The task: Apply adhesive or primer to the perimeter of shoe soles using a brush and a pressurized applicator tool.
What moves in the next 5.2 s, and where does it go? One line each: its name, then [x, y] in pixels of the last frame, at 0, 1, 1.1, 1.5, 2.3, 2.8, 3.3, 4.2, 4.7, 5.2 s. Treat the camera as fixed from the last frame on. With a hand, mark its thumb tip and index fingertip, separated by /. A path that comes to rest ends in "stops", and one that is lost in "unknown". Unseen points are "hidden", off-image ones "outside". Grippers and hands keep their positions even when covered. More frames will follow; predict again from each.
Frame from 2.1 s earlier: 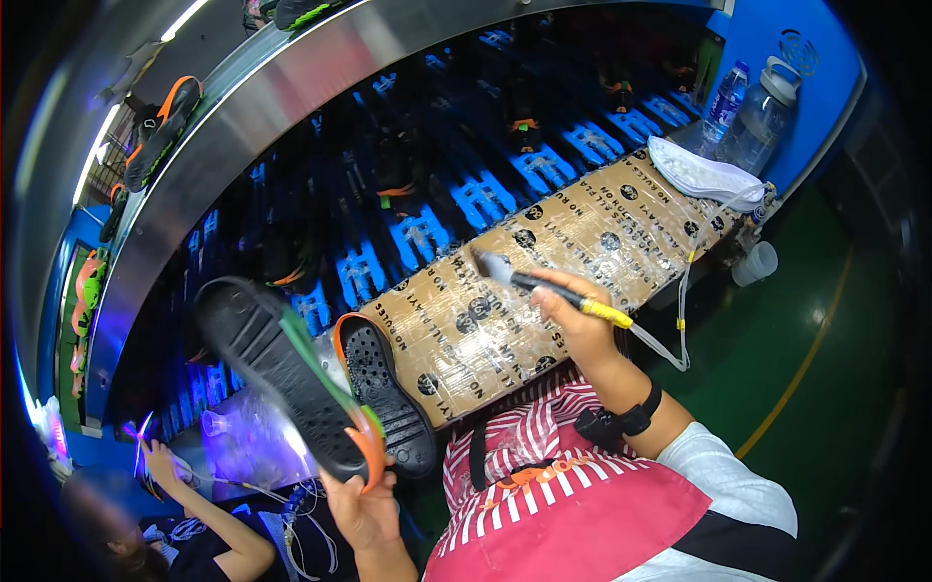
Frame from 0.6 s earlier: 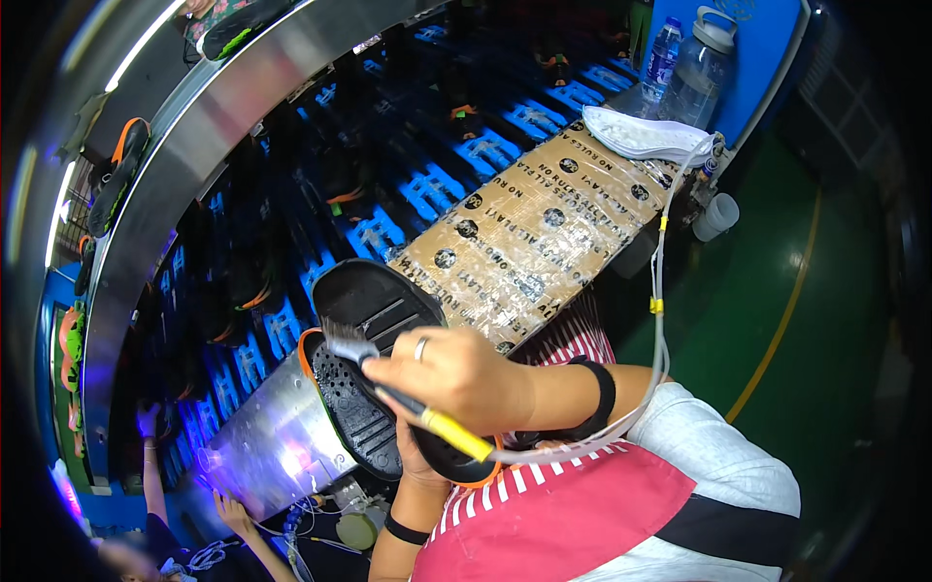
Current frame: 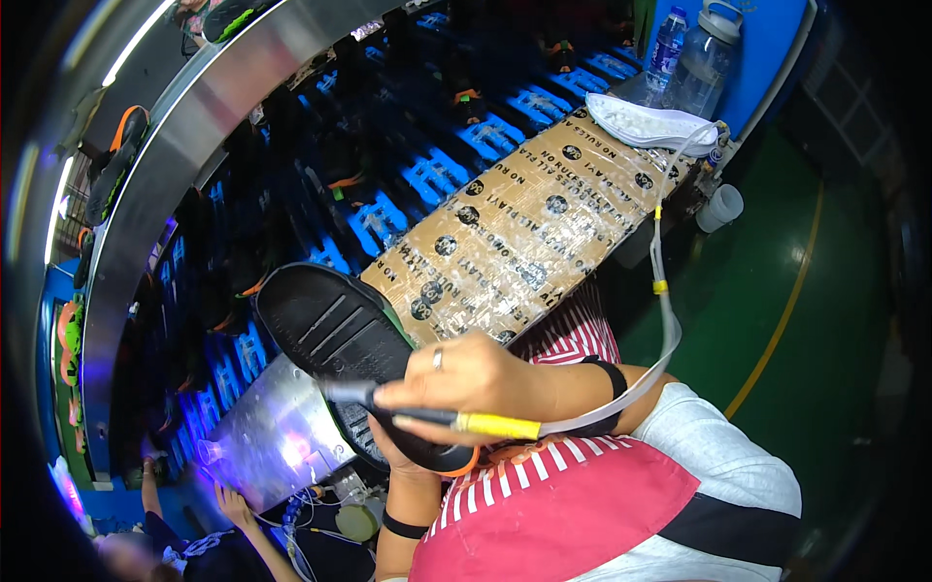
glue brush with yellow-taped handle and hose: [425, 410] [428, 434] [423, 435] [445, 453] [457, 452] [447, 436] [448, 429] [473, 299] [410, 313] [386, 334]
black shoe sole with orange and green trim: [361, 361] [271, 381] [266, 379] [278, 355] [393, 338] [410, 362] [407, 348] [384, 370] [378, 379] [378, 380]
left hand: [365, 409]/[403, 374] [295, 424]/[317, 363] [287, 426]/[316, 363] [287, 424]/[328, 372] [337, 384]/[369, 363] [360, 377]/[386, 371] [359, 364]/[386, 364] [344, 385]/[390, 349] [334, 416]/[387, 358] [342, 433]/[390, 380]
right hand: [411, 417]/[387, 396] [418, 463]/[389, 447] [417, 454]/[389, 437] [442, 469]/[409, 462] [451, 465]/[421, 464] [442, 453]/[415, 447] [447, 440]/[423, 431] [468, 315]/[451, 289] [380, 323]/[374, 301] [356, 346]/[351, 318]

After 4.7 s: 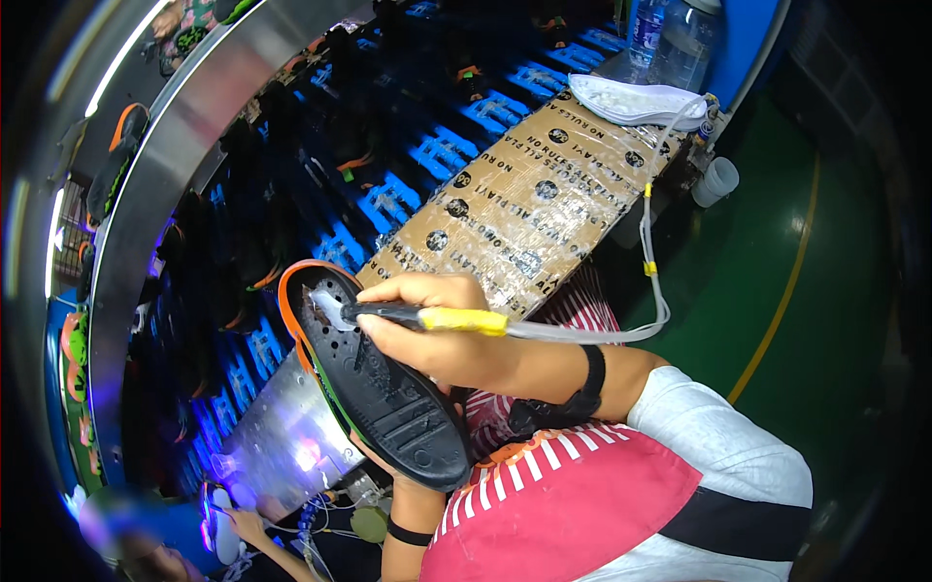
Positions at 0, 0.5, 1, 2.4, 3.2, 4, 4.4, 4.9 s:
glue brush with yellow-taped handle and hose: [402, 314] [379, 337] [387, 326] [408, 439] [426, 433] [460, 445] [460, 448] [448, 438]
black shoe sole with orange and green trim: [379, 381] [378, 382] [376, 376] [307, 377] [274, 373] [375, 342] [402, 363] [396, 375]
left hand: [337, 421]/[386, 359] [347, 437]/[391, 381] [356, 426]/[395, 375] [321, 403]/[334, 357] [268, 446]/[287, 367] [310, 386]/[346, 357] [342, 380]/[373, 370] [340, 379]/[369, 377]
right hand: [373, 326]/[365, 305] [351, 351]/[344, 324] [363, 343]/[355, 315] [397, 454]/[372, 437] [426, 456]/[394, 441] [458, 449]/[429, 457] [474, 442]/[435, 454] [455, 435]/[431, 440]

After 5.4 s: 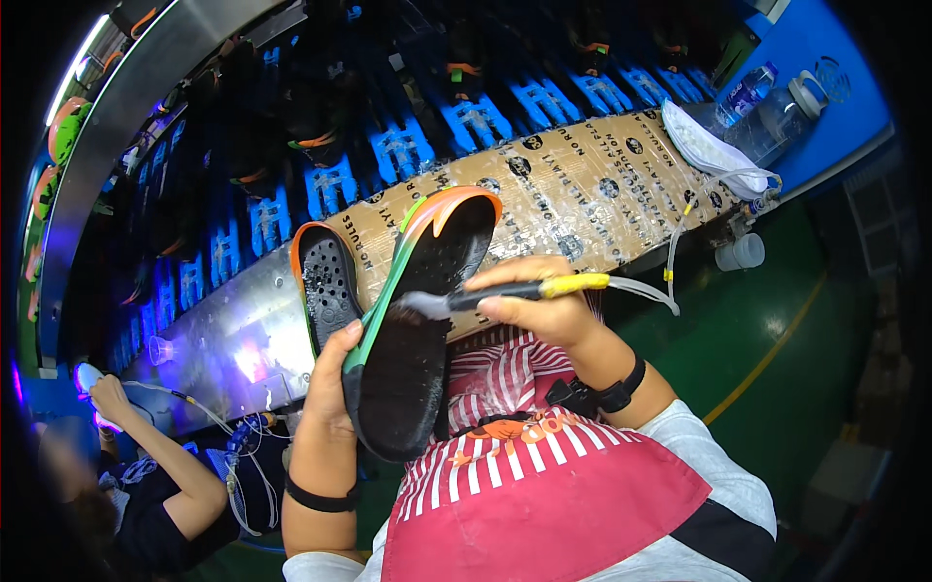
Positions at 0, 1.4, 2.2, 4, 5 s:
glue brush with yellow-taped handle and hose: [495, 295] [518, 198] [514, 204] [507, 208] [513, 213]
black shoe sole with orange and green trim: [415, 320] [343, 322] [322, 311] outside outside
left hand: [358, 324]/[404, 310] [373, 442]/[370, 411] [364, 392]/[301, 375] unknown
right hand: [485, 309]/[473, 286] [520, 195]/[508, 184] [513, 205]/[504, 189] [504, 211]/[494, 198] [511, 214]/[501, 202]

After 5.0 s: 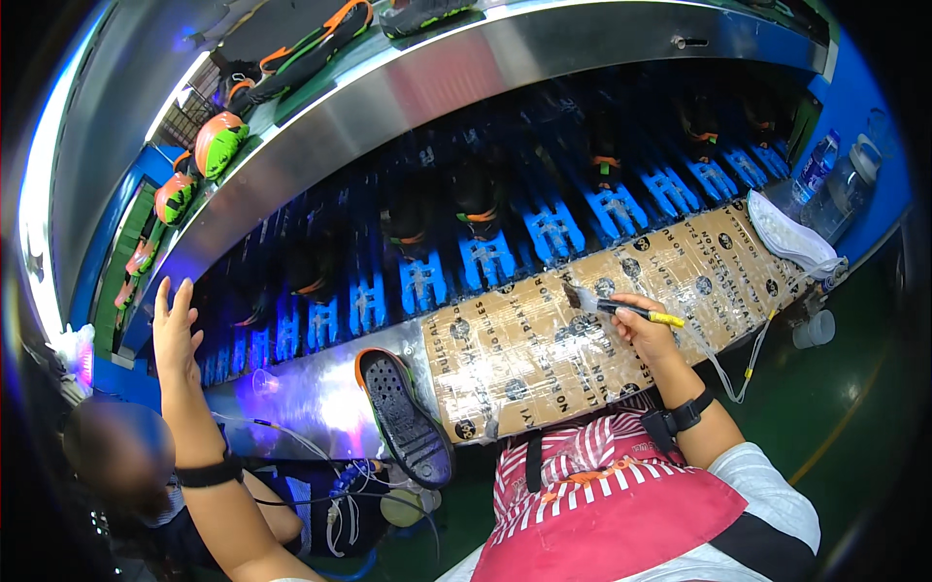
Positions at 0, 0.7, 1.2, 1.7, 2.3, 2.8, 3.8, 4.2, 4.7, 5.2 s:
black shoe sole with orange and green trim: [405, 416] [405, 416] [405, 416] [405, 416] [405, 416] [405, 416] [405, 416] [395, 419] [303, 412] [212, 136]
black shoe sole with salmon and green trim: [217, 145] [217, 145] [217, 145] [225, 144] [193, 184] [470, 378] [502, 374] stops
left hand: [187, 280]/[172, 279] [179, 202]/[175, 181] [154, 217]/[141, 216] [234, 148]/[216, 117] [197, 226]/[172, 204] [511, 480]/[492, 472] [461, 494]/[425, 494] [430, 470]/[392, 472] [252, 513]/[232, 474] [189, 214]/[184, 214]

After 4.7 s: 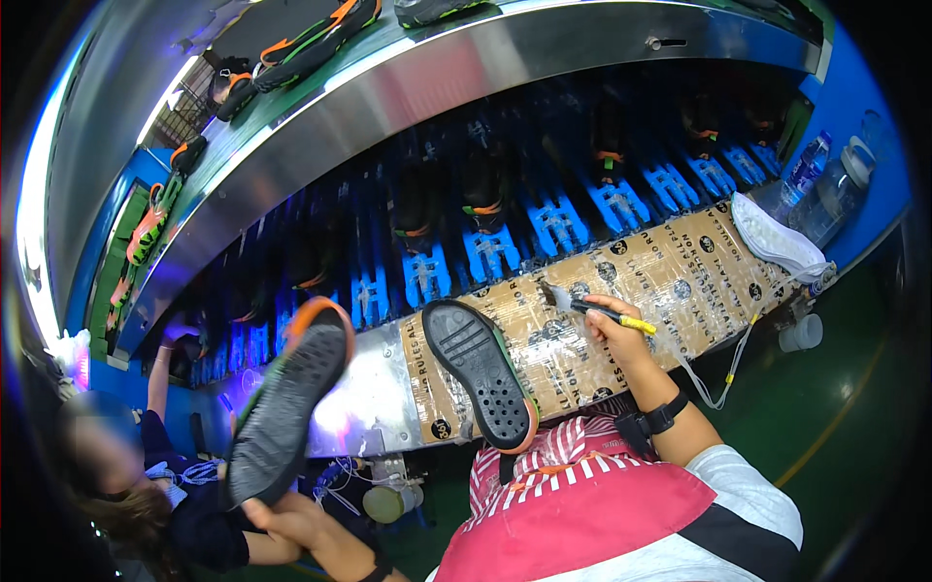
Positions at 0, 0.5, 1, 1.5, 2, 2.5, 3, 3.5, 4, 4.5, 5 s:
glue brush with yellow-taped handle and hose: [596, 310] [596, 312] [604, 310] [613, 332] [602, 348] [597, 358] [584, 367] [511, 399] [491, 427] [486, 432] [481, 467]
black shoe sole with orange and green trim: [288, 404] [204, 150] [229, 143] [229, 143] [229, 143] [229, 143] [229, 143] [229, 143] [229, 143] hidden hidden
black shoe sole with salmon and green trim: [479, 374] [479, 374] [479, 374] [483, 373] [472, 395] [455, 399] [453, 400] [463, 389] [460, 387] [436, 381] [402, 374]
left hand: [242, 497]/[225, 462] [185, 223]/[181, 222] [473, 418]/[444, 395] [480, 408]/[477, 398] [446, 413]/[486, 399] [433, 419]/[487, 399] [440, 421]/[492, 402] [453, 413]/[490, 390] [452, 418]/[488, 393] [425, 416]/[468, 394] [397, 409]/[443, 374]
right hand: [591, 313]/[586, 299] [589, 316]/[584, 302] [598, 313]/[593, 298] [609, 335]/[602, 319] [597, 354]/[588, 335] [595, 364]/[585, 344] [581, 376]/[571, 354] [494, 402]/[489, 382] [476, 432]/[467, 413] [476, 434]/[465, 416] [472, 470]/[458, 453]

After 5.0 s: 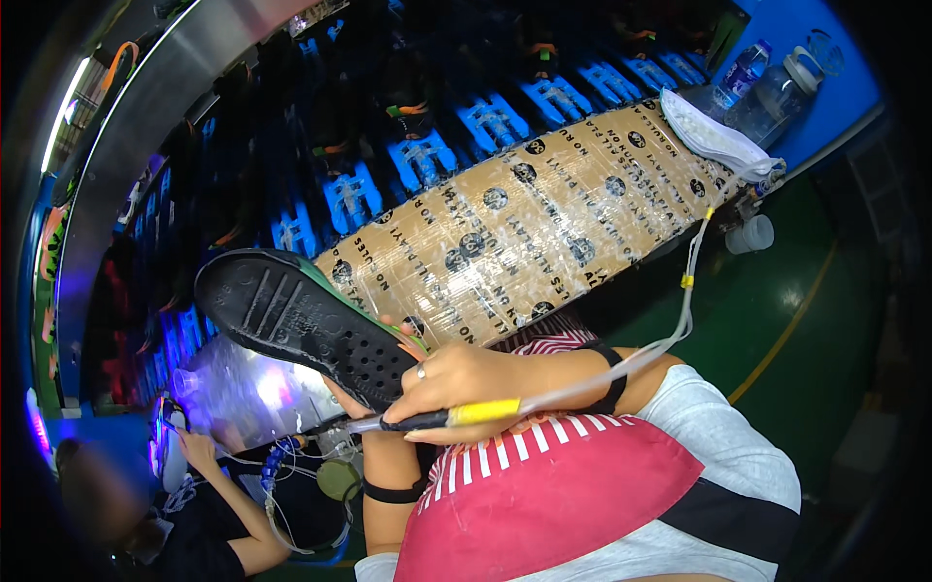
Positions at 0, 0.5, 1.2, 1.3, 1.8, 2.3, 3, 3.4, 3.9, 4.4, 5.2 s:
glue brush with yellow-taped handle and hose: [422, 420] [433, 385] [441, 405] [450, 414] [454, 396] [452, 397] [482, 309] [485, 286] [442, 285] [417, 303] [402, 349]
black shoe sole with salmon and green trim: [309, 326] [277, 334] [270, 300] [290, 293] [393, 275] [423, 299] [263, 333] [392, 353] [400, 347] [397, 350] [367, 331]
left hand: [317, 370]/[359, 317] [288, 366]/[321, 312] [283, 370]/[338, 314] [288, 362]/[334, 315] [329, 323]/[367, 317] [363, 317]/[392, 318] [279, 354]/[287, 307] [338, 372]/[386, 330] [358, 367]/[397, 325] [360, 369]/[397, 326] [345, 359]/[378, 310]
right hand: [413, 426]/[390, 409] [420, 404]/[400, 387] [436, 422]/[407, 405] [443, 430]/[413, 416] [445, 416]/[419, 408] [444, 407]/[423, 399] [475, 334]/[454, 309] [476, 299]/[458, 276] [414, 292]/[411, 274] [391, 315]/[390, 291] [391, 373]/[384, 346]

